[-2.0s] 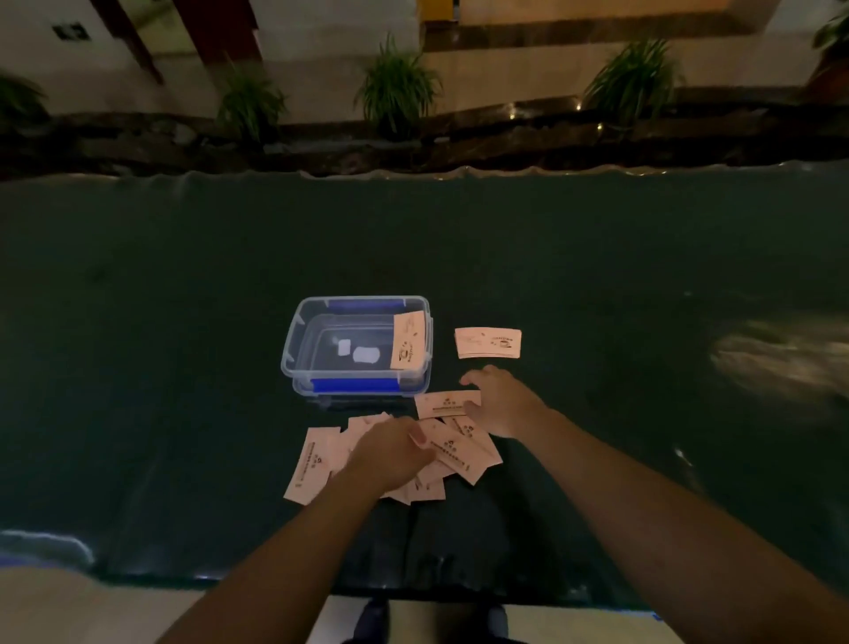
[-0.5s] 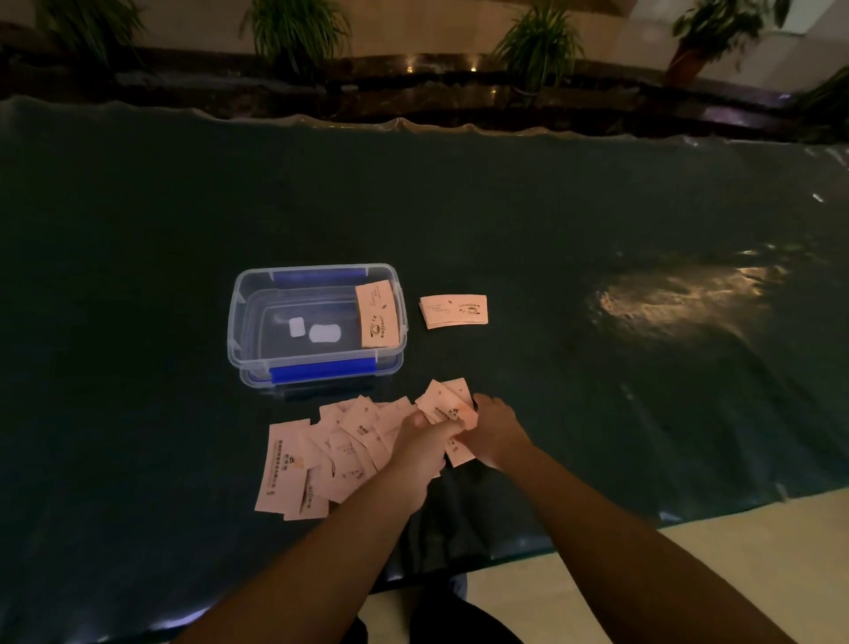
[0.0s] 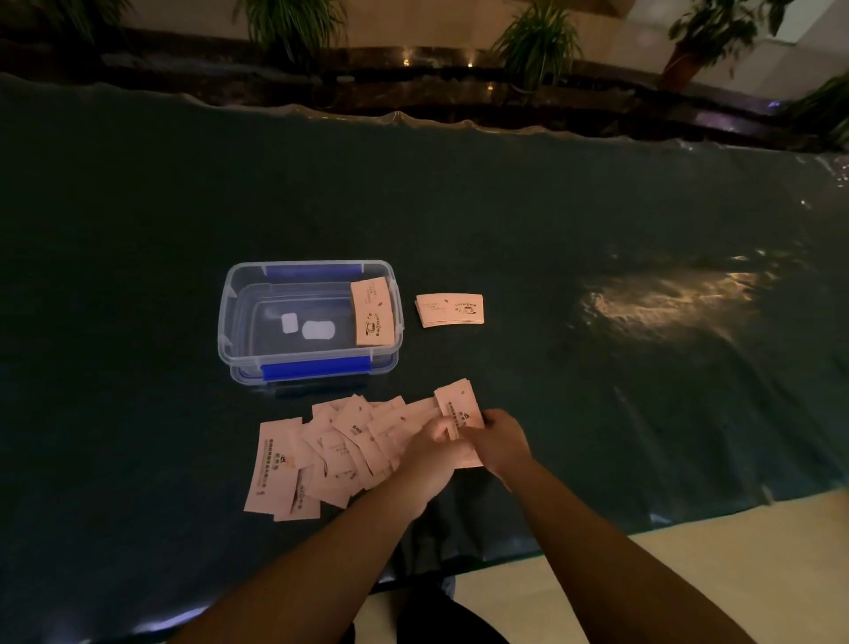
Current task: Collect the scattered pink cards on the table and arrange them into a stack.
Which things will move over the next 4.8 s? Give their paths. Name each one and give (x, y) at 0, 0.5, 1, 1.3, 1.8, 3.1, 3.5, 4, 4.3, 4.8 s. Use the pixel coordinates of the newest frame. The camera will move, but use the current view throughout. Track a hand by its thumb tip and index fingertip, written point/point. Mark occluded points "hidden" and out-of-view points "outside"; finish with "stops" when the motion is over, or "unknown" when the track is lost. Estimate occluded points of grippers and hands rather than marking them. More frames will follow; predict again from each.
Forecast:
bunch of pink cards: (460, 417) (471, 420) (434, 433) (427, 437) (448, 438) (416, 439) (435, 435) (414, 429) (432, 433) (442, 427)
left hand: (466, 438)/(452, 420) (446, 464)/(435, 460) (421, 460)/(399, 457) (415, 454)/(393, 435) (416, 449)/(401, 432) (393, 461)/(388, 442) (368, 452)/(348, 429) (409, 457)/(406, 432) (419, 460)/(423, 445) (388, 494)/(372, 474)
right hand: (467, 432)/(473, 425) (484, 420)/(480, 415) (448, 431)/(437, 417) (442, 459)/(414, 404) (448, 446)/(457, 423) (426, 461)/(422, 416) (441, 437)/(429, 425) (423, 433)/(422, 423) (433, 441)/(433, 432) (439, 428)/(431, 420)

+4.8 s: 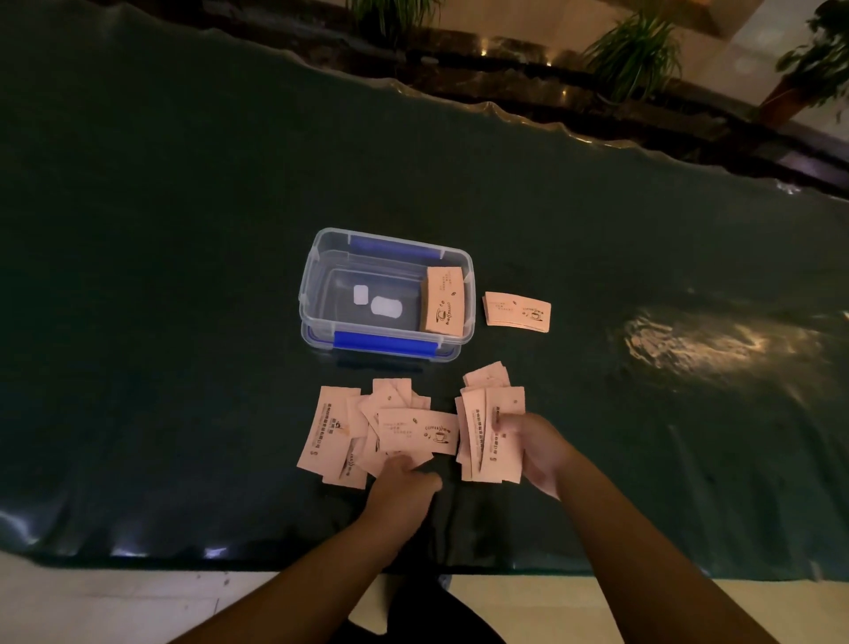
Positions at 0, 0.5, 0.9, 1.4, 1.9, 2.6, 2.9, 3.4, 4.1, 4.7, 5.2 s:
bunch of pink cards: (492, 428) (432, 425) (467, 439) (439, 435) (461, 448) (425, 432) (412, 440) (404, 436) (392, 433) (442, 441) (437, 437)
left hand: (436, 482)/(418, 458) (434, 463)/(427, 441) (392, 455)/(373, 427) (426, 451)/(417, 434) (436, 494)/(443, 471) (382, 434)/(368, 413) (372, 458)/(367, 435) (412, 487)/(405, 488) (415, 458)/(408, 448) (354, 443)/(306, 405) (375, 443)/(341, 431)
right hand: (490, 428)/(481, 418) (434, 436)/(434, 401) (471, 442)/(463, 428) (446, 440)/(436, 422) (471, 454)/(459, 441) (428, 443)/(426, 401) (416, 463)/(408, 391) (413, 464)/(407, 392) (429, 456)/(385, 400) (445, 460)/(436, 416) (441, 448)/(441, 420)

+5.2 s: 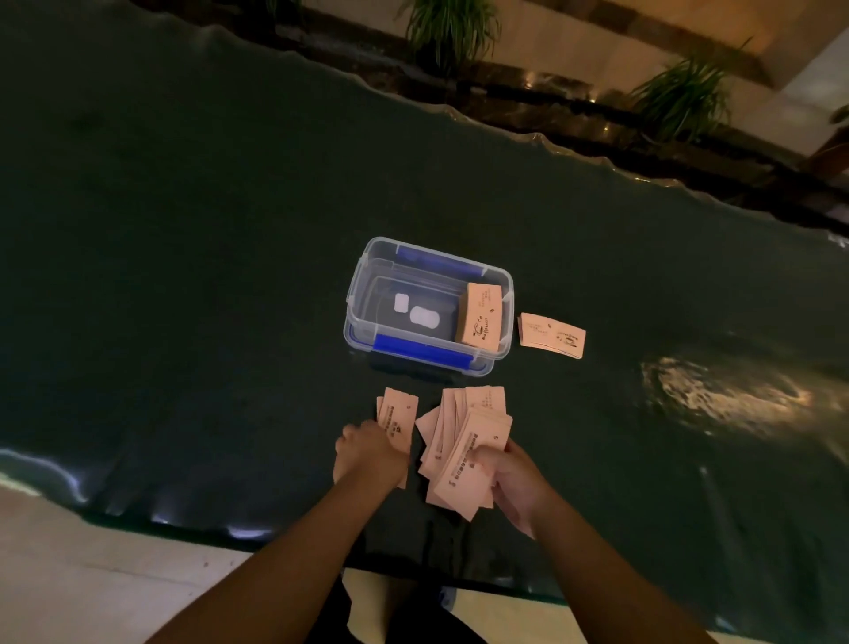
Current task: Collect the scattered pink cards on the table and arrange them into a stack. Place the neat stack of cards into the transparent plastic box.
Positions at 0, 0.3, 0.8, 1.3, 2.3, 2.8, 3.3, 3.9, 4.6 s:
bunch of pink cards: (466, 449) (452, 444) (425, 438) (444, 407) (608, 356) (574, 330) (563, 331) (591, 362) (598, 395)
left hand: (405, 446)/(373, 431) (399, 429)/(398, 436) (426, 415)/(419, 406) (448, 391)/(456, 374) (620, 359)/(578, 345) (582, 318)/(541, 327) (565, 321)/(545, 327) (601, 357)/(561, 326) (602, 436)/(592, 373)
right hand: (469, 460)/(470, 433) (463, 458)/(458, 433) (424, 447)/(417, 414) (452, 404)/(455, 370) (622, 370)/(629, 351) (591, 328)/(591, 323) (579, 328)/(581, 327) (611, 386)/(592, 373) (588, 434)/(598, 378)

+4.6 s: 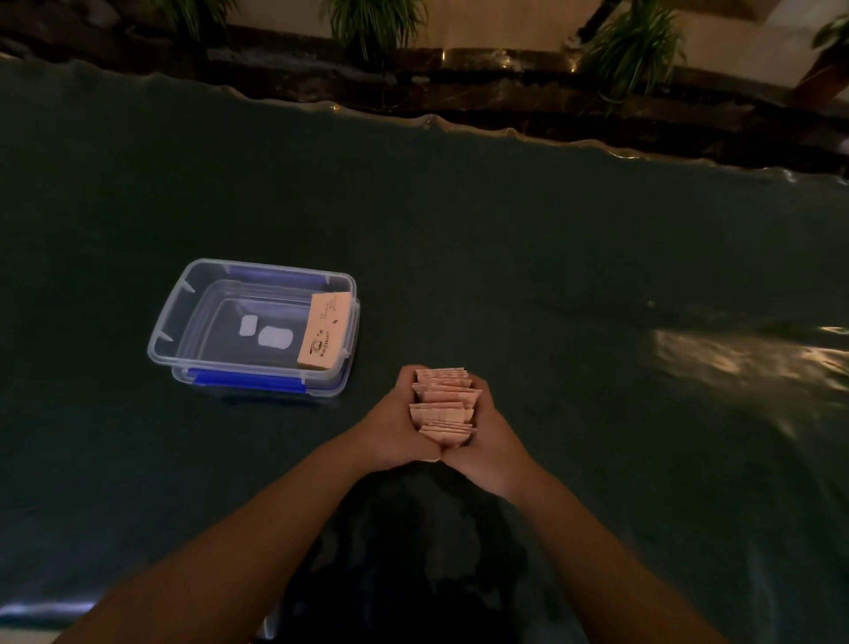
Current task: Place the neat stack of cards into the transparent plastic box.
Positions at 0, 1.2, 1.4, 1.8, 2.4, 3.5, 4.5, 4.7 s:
bunch of pink cards: (443, 405) (423, 416) (418, 416) (417, 406) (437, 409) (434, 423) (441, 415) (444, 398)
left hand: (442, 455)/(439, 380) (433, 466)/(417, 368) (436, 459)/(420, 378) (422, 462)/(418, 385) (415, 447)/(414, 380) (422, 459)/(401, 376) (421, 454)/(413, 387) (415, 441)/(415, 374)
right hand: (430, 453)/(446, 385) (405, 463)/(430, 381) (402, 462)/(424, 382) (416, 463)/(446, 385) (454, 454)/(469, 393) (449, 463)/(475, 391) (454, 463)/(463, 405) (450, 459)/(461, 393)

